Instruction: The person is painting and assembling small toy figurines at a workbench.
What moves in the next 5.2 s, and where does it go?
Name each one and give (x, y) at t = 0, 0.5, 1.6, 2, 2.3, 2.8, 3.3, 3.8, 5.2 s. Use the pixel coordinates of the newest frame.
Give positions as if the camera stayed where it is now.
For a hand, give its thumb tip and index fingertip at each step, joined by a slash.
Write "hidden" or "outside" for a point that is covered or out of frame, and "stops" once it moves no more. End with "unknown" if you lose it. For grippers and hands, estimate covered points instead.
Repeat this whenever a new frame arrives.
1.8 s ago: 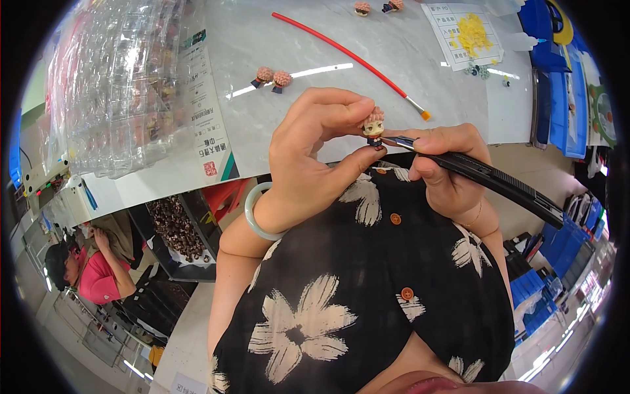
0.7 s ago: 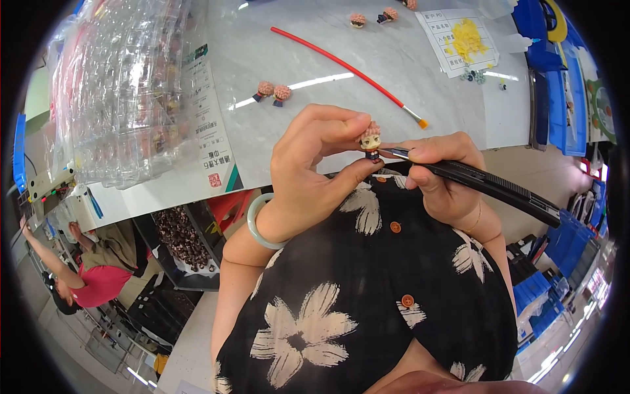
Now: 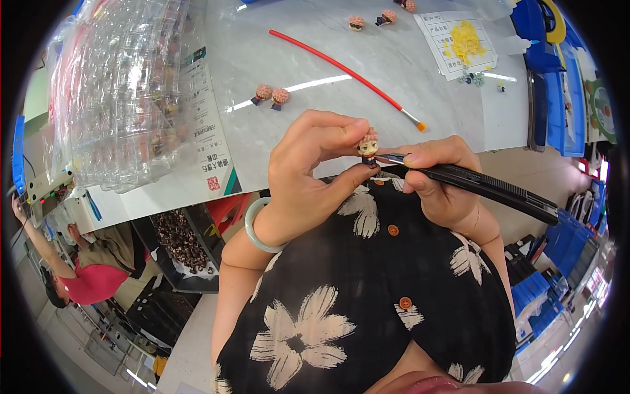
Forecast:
pink-haired toy figurine: (368, 148) hidden (323, 140) (347, 146) (350, 144) (337, 139) (352, 145) (347, 101) hidden
pink-haired toy figurine: (262, 94) (262, 94) (262, 94) (262, 94) (262, 94) (262, 94) (262, 94) (262, 94) (364, 137)
red paintbrush: (352, 73) (352, 73) (333, 84) (504, 163) (498, 151) (336, 83) stops
black snap-off utility knife: (475, 182) (476, 185) (391, 85) stops
right hand: (404, 180)/(413, 158) (404, 183)/(411, 163) (383, 117)/(393, 108) (434, 143)/(430, 133) (412, 142)/(408, 134) (386, 108)/(397, 95) (409, 103)/(422, 93) (424, 112)/(427, 93) (408, 151)/(409, 144)

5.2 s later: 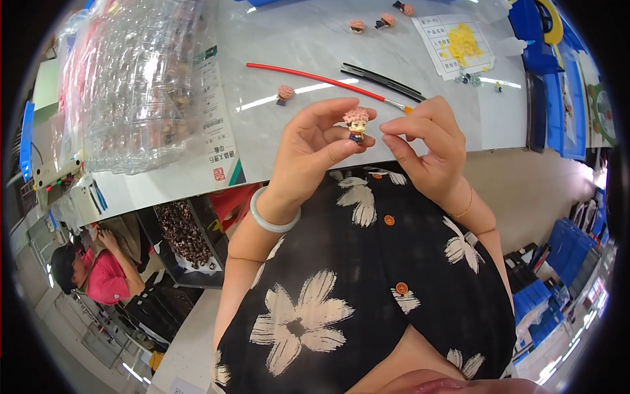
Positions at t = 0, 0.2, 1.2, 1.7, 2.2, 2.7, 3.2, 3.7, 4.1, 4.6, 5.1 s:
pink-haired toy figurine: (356, 125) (365, 132) (364, 130) (351, 125) (353, 134) (359, 139) (354, 138) (340, 118) (354, 133) (352, 137) (355, 138)
black snap-off utility knife: (387, 83) (387, 83) (387, 83) (387, 83) (388, 84) (389, 77) (412, 62) hidden hidden hidden hidden
black craft knife with pointed blade: hidden hidden hidden hidden hidden hidden hidden (548, 138) (430, 134) (380, 149) (391, 146)
left hand: (356, 146)/(351, 98) (366, 151)/(363, 109) (365, 144)/(369, 102) (350, 140)/(351, 99) (354, 151)/(351, 99) (357, 160)/(354, 114) (355, 159)/(347, 110) (336, 136)/(333, 92) (341, 146)/(344, 105) (348, 162)/(329, 113) (352, 159)/(335, 118)
right hand: (391, 133)/(390, 124) (383, 151)/(393, 141) (477, 58)/(480, 59) (469, 52)/(473, 53) (400, 99)/(405, 88) (400, 90)/(404, 85) (418, 80)/(422, 71) (576, 119)/(579, 100) (415, 137)/(408, 121) (372, 152)/(365, 127) (375, 152)/(369, 131)

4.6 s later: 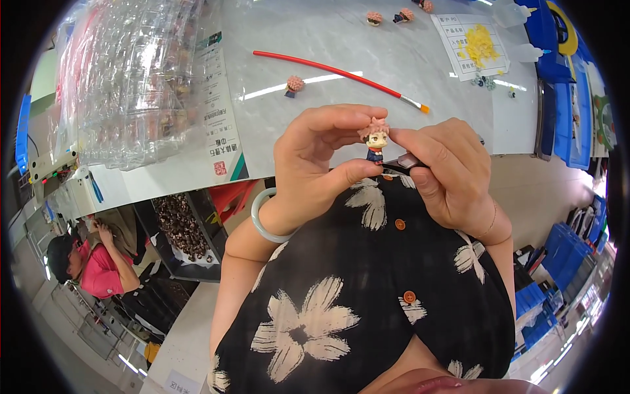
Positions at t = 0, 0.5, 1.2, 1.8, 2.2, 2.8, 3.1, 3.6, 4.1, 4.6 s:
pink-haired toy figurine: (376, 140) (380, 141) (380, 137) (379, 134) (387, 155) (378, 177) (378, 178) (383, 183) (385, 181) (387, 176)
black craft knife with pointed blade: (418, 161) (426, 156) (427, 148) (443, 141) (453, 142) (429, 145) (424, 151) (427, 153) (431, 159) (433, 154)
right hand: (409, 164)/(401, 133) (409, 162)/(402, 137) (409, 153)/(403, 127) (430, 135)/(425, 129) (397, 162)/(421, 144) (383, 170)/(407, 149) (381, 172)/(407, 153) (387, 178)/(412, 157) (390, 178)/(414, 159) (393, 169)/(414, 153)

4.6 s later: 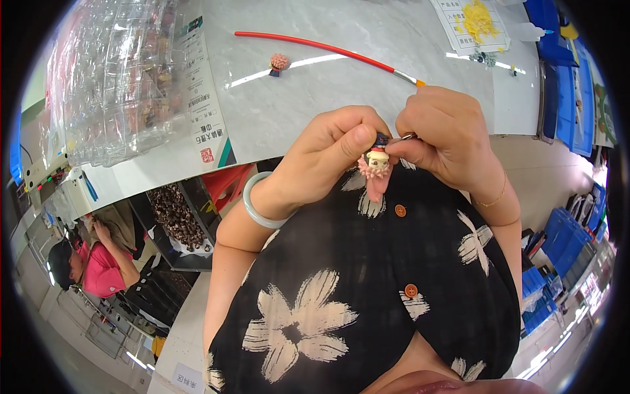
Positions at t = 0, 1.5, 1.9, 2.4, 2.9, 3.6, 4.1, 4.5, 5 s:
pink-haired toy figurine: (376, 159) (338, 117) (321, 111) (303, 115) (317, 123) (346, 132) (355, 131) (357, 132) (320, 112)
red paintbrush: (334, 49) (490, 118) (414, 30) (329, 31) stops
black craft knife with pointed blade: (435, 130) (400, 36) (400, 36) (395, 36) (400, 113) (405, 136) (417, 131) (420, 131) (417, 50)
left hand: (364, 120)/(382, 150) (346, 132)/(329, 99) (340, 133)/(317, 91) (316, 145)/(295, 86) (337, 152)/(310, 96) (363, 172)/(337, 105) (370, 173)/(348, 106) (369, 172)/(353, 105) (339, 142)/(311, 87)
right hand: (384, 149)/(411, 130) (444, 104)/(442, 91) (404, 59)/(399, 53) (399, 38)/(398, 22) (399, 111)/(375, 93) (354, 161)/(389, 136) (362, 158)/(396, 133) (366, 157)/(397, 128) (385, 42)/(384, 29)

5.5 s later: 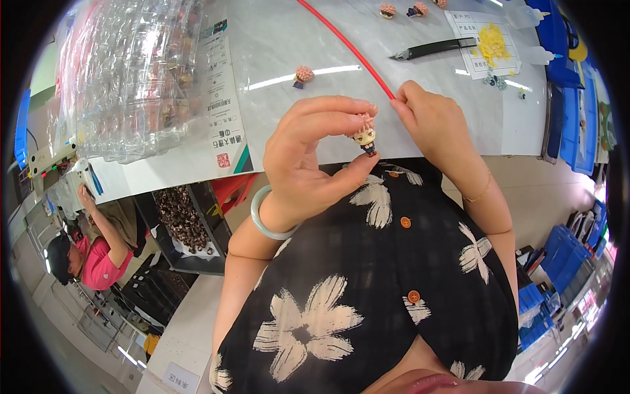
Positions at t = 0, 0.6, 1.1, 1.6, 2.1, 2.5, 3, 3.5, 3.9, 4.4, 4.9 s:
pink-haired toy figurine: (364, 136) (379, 138) (374, 139) (392, 143) (408, 164) (405, 133) (393, 136) (394, 143) (404, 162) (403, 165) (403, 156)
red paintbrush: (357, 54) (524, 127) (356, 54) (358, 70) stops
black craft knife with pointed blade: (435, 47) (435, 47) (435, 47) (435, 47) (435, 47) (435, 47) (441, 53) (450, 154) (455, 148) (458, 145) (458, 142)
left hand: (374, 154)/(362, 116) (377, 143)/(375, 120) (380, 154)/(370, 119) (398, 165)/(385, 121) (409, 185)/(394, 143) (405, 157)/(399, 115) (393, 164)/(391, 100) (398, 172)/(394, 108) (404, 191)/(405, 132) (406, 196)/(407, 138) (401, 182)/(402, 129)
right hand: (400, 103)/(409, 99) (451, 132)/(453, 121) (404, 107)/(410, 100) (411, 160)/(426, 151) (415, 179)/(432, 170) (432, 138)/(443, 124) (440, 63)/(436, 50) (445, 147)/(440, 129) (410, 177)/(440, 148) (411, 184)/(439, 152) (416, 182)/(444, 150)

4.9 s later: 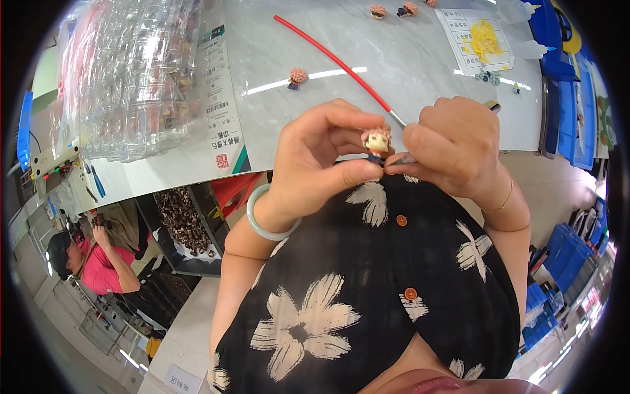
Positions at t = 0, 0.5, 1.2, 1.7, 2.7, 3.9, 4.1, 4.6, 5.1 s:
pink-haired toy figurine: (377, 144) (348, 116) (407, 97) (446, 132) (427, 131) (397, 141) (420, 133) (471, 184) hidden
black craft knife with pointed blade: (446, 136) (436, 88) (430, 84) stops
small piece of yellow tape: hidden hidden hidden hidden (590, 94) (398, 156) (421, 145) hidden hidden
left hand: (376, 168)/(375, 118) (313, 117)/(356, 91) (406, 125)/(404, 61) (443, 173)/(436, 94) (427, 166)/(415, 98) (394, 157)/(396, 119) (421, 171)/(413, 111) (456, 194)/(430, 104) (284, 96)/(282, 67)
right hand: (394, 170)/(420, 138) (419, 82)/(414, 72) (544, 76)/(544, 66) unknown

